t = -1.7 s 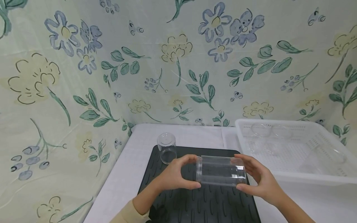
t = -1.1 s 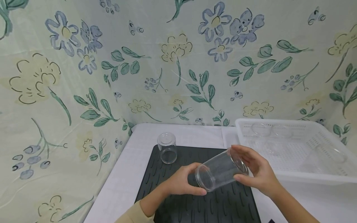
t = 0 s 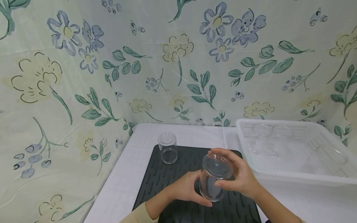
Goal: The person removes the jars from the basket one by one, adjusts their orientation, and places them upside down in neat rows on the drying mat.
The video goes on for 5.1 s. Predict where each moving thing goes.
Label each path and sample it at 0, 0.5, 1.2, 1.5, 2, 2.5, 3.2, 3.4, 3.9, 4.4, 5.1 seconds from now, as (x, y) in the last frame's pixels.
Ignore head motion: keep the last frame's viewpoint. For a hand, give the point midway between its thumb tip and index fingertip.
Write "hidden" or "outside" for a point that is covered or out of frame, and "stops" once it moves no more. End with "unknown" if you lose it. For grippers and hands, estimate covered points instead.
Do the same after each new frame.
clear plastic jar: (215, 177) (213, 176) (210, 167) (207, 161) (199, 152) (193, 149) stops
left hand: (215, 189) (206, 185) (172, 192) (166, 199) (165, 200) unknown
right hand: (217, 166) (216, 165) (211, 156) (209, 149) (200, 141) (195, 138) (193, 141) (193, 141) (193, 141) (203, 137) (231, 144)

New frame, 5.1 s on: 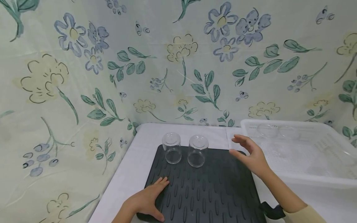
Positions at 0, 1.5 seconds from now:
right hand: (236, 144) (295, 155)

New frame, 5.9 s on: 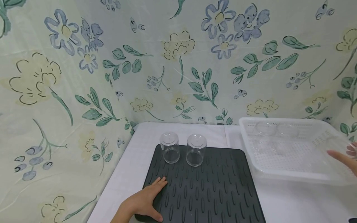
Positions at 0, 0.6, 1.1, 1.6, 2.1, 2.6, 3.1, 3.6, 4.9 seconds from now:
clear plastic jar: (330, 157) (328, 156) (319, 153) (306, 153) (290, 153) (274, 156) (257, 163) (243, 171) (230, 178)

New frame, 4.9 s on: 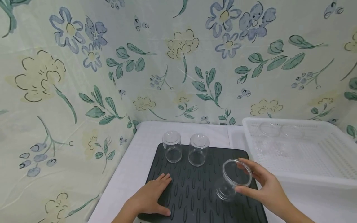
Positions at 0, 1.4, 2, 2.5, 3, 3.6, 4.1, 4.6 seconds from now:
clear plastic jar: (233, 179) (221, 185) (219, 187) (216, 183) (216, 181) (218, 178) (225, 179) (226, 178)
left hand: (175, 196) (224, 179) (224, 182) (221, 176) (219, 174) (208, 172) (208, 178) (212, 186)
right hand: (241, 172) (229, 180) (226, 181) (220, 189) (216, 191) (232, 186) (245, 178) (247, 173)

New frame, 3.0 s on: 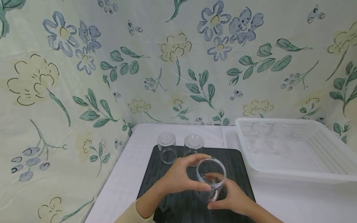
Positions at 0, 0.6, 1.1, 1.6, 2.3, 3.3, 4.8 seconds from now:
clear plastic jar: (210, 180) (212, 177) (219, 177) (219, 177) (219, 179) (217, 170) (215, 150)
left hand: (213, 172) (202, 171) (202, 177) (207, 185) (214, 194) (196, 188) unknown
right hand: (210, 190) (226, 184) (237, 176) (239, 171) (228, 168) (225, 160) (219, 142)

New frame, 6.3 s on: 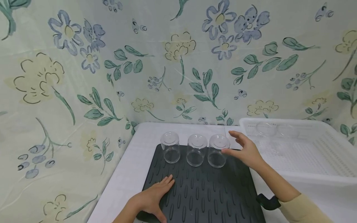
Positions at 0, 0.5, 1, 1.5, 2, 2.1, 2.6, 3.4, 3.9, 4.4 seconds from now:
clear plastic jar: (263, 138) (263, 138) (263, 138) (263, 138) (263, 138) (263, 138) (261, 138) (262, 139) (268, 142) (272, 145)
right hand: (230, 142) (255, 136) (274, 134) (278, 133) (273, 130) (271, 129) (268, 128) (273, 131) (281, 133) (284, 133)

